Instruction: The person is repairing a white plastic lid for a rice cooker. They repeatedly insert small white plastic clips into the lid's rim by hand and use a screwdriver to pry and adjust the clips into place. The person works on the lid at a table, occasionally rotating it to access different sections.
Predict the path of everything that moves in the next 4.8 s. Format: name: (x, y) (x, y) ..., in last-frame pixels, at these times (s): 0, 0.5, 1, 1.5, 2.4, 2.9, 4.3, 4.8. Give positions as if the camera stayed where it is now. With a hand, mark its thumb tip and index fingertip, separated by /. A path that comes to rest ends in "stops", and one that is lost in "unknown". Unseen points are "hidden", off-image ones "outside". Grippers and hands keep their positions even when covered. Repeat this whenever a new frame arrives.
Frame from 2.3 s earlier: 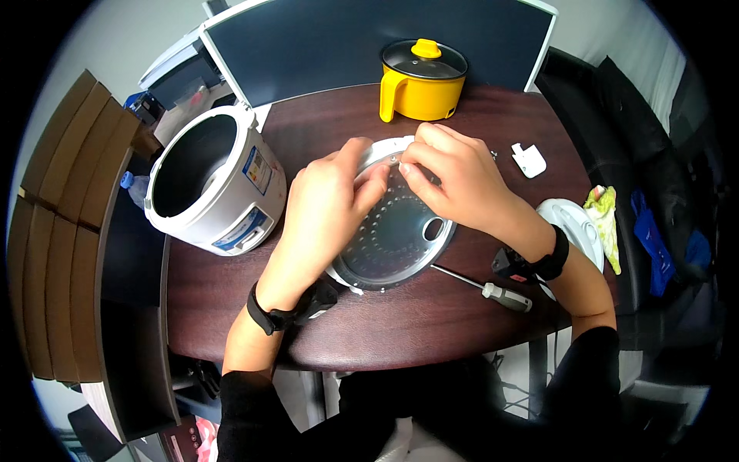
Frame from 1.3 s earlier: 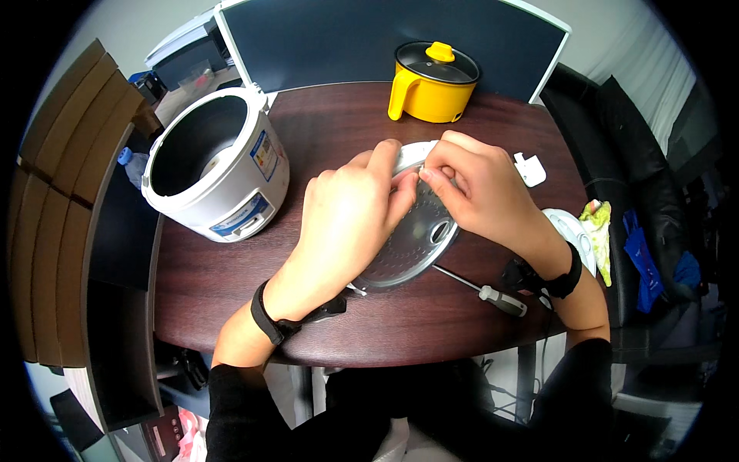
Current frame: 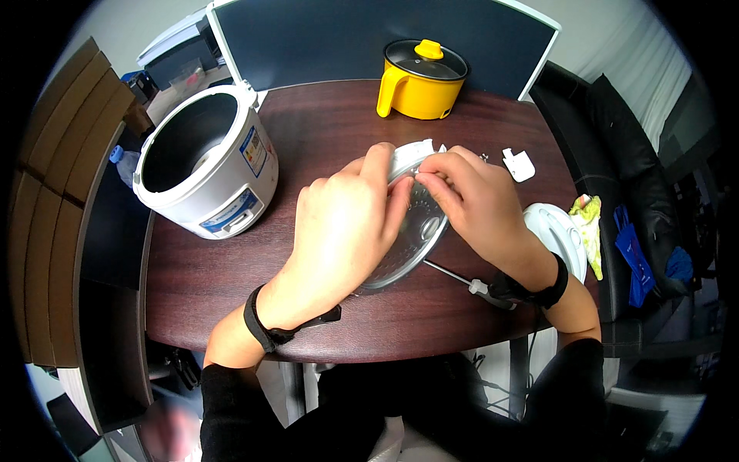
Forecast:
round metal inner lid with white plastic rim: (390, 217) (389, 217) (390, 211) (387, 204) (391, 201) stops
left hand: (405, 181)/(384, 165) (404, 179)/(382, 162) (399, 180)/(379, 160) (394, 173)/(375, 154) stops
right hand: (422, 179)/(427, 168) (421, 179)/(426, 167) (416, 173)/(418, 166) (411, 166)/(416, 163) (411, 168)/(418, 171) (418, 164)/(413, 189) (413, 166)/(416, 181) (414, 170)/(423, 166)

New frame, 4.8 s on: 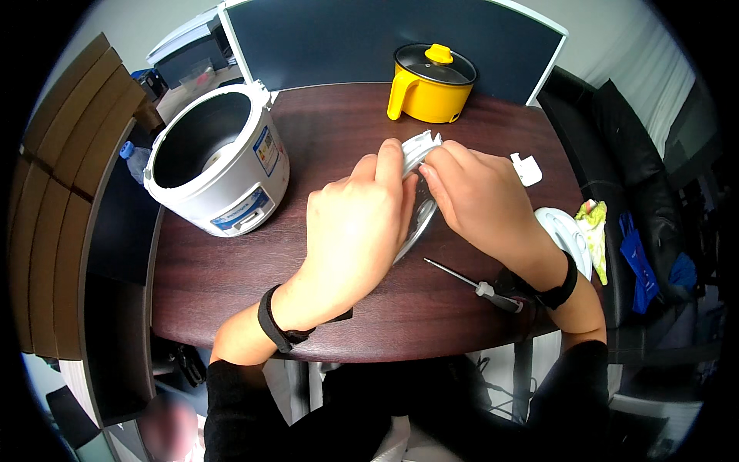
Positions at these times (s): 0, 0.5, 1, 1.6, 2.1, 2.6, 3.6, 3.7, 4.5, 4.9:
round metal inner lid with white plastic rim: (408, 202) (407, 202) (411, 199) (404, 204) (406, 199) (391, 203) (395, 202) (395, 201) (373, 201) (360, 185)
left hand: (409, 178)/(391, 154) (409, 178)/(387, 146) (411, 181)/(392, 150) (408, 176)/(389, 150) (405, 178)/(386, 149) (387, 170)/(367, 154) (394, 174)/(378, 141) (394, 173)/(377, 141) (367, 174)/(370, 141) (355, 158)/(351, 127)
right hand: (425, 173)/(433, 168) (418, 171)/(428, 184) (419, 165)/(426, 170) (430, 172)/(444, 167) (414, 162)/(419, 176) (448, 166)/(458, 143) (431, 191)/(439, 156) (431, 191)/(440, 154) (377, 187)/(379, 145) (486, 139)/(489, 136)

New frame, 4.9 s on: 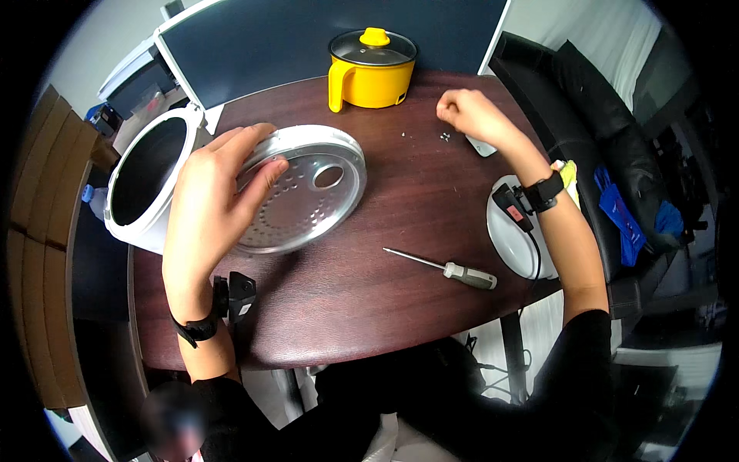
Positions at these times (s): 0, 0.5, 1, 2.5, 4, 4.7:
round metal inner lid with white plastic rim: (291, 189) (286, 177) (277, 175) (276, 178) (281, 187) (286, 186)
small silver screw: (403, 134) hidden hidden (279, 129) (272, 147) hidden
left hand: (281, 163)/(273, 133) (274, 151)/(261, 124) (270, 144)/(254, 117) (279, 141)/(260, 119) (278, 153)/(264, 138) (274, 167)/(263, 129)
right hand: (432, 115)/(436, 112) (405, 136)/(413, 134) (396, 131)/(403, 131) (296, 133)/(300, 120) (291, 152)/(296, 140) (290, 155)/(293, 144)

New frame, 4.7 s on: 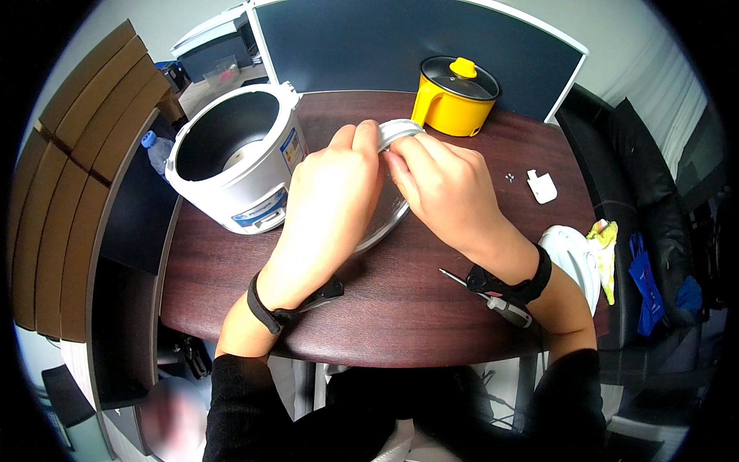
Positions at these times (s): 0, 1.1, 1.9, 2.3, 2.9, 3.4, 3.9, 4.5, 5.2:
round metal inner lid with white plastic rim: (376, 188) (385, 188) (387, 189) (386, 194) (394, 196) (394, 193) (400, 193) stops
left hand: (369, 168)/(367, 129) (370, 163)/(371, 133) (373, 167)/(373, 132) (384, 175)/(386, 132) (394, 171)/(389, 139) (396, 171)/(392, 136) stops
right hand: (391, 161)/(397, 152) (400, 167)/(399, 154) (394, 155)/(399, 160) (402, 165)/(412, 162) (408, 158)/(416, 167) (409, 171)/(415, 164) (407, 170)/(416, 173) (411, 158)/(408, 184) (416, 165)/(426, 166)

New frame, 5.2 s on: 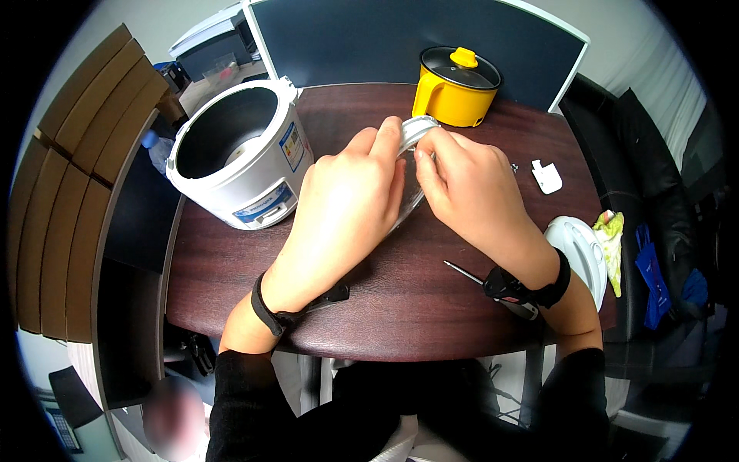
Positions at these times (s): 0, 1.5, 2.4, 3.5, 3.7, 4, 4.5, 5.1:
left hand: (395, 164)/(394, 125) (402, 169)/(400, 121) (397, 173)/(402, 121) (396, 178)/(402, 126) (394, 181)/(399, 126) (393, 178)/(397, 124) (393, 183)/(400, 127) (395, 183)/(399, 127)
right hand: (416, 156)/(427, 156) (418, 165)/(422, 157) (419, 164)/(428, 156) (417, 159)/(426, 166) (419, 151)/(417, 176) (417, 164)/(425, 167) (425, 153)/(425, 179) (416, 160)/(419, 163)

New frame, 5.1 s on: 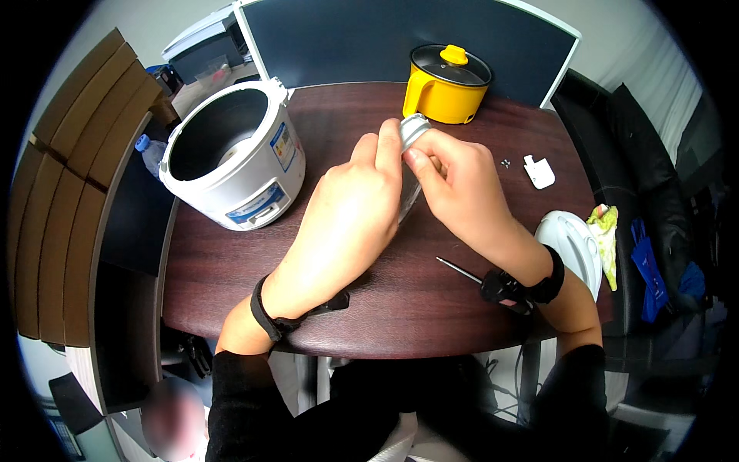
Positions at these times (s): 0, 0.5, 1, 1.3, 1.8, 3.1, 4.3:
round metal inner lid with white plastic rim: (405, 176) (406, 177) (405, 177) (405, 179) (405, 171) (391, 174) (415, 145)
left hand: (385, 180)/(388, 125) (390, 186)/(392, 120) (388, 188)/(395, 123) (386, 188)/(399, 124) (387, 189)/(398, 126) (380, 163)/(387, 106) (362, 109)/(354, 111)
right hand: (406, 157)/(409, 160) (409, 163)/(419, 161) (415, 147)/(409, 170) (412, 163)/(423, 160) (415, 150)/(410, 171) (420, 139)/(412, 154) (465, 126)/(472, 133)

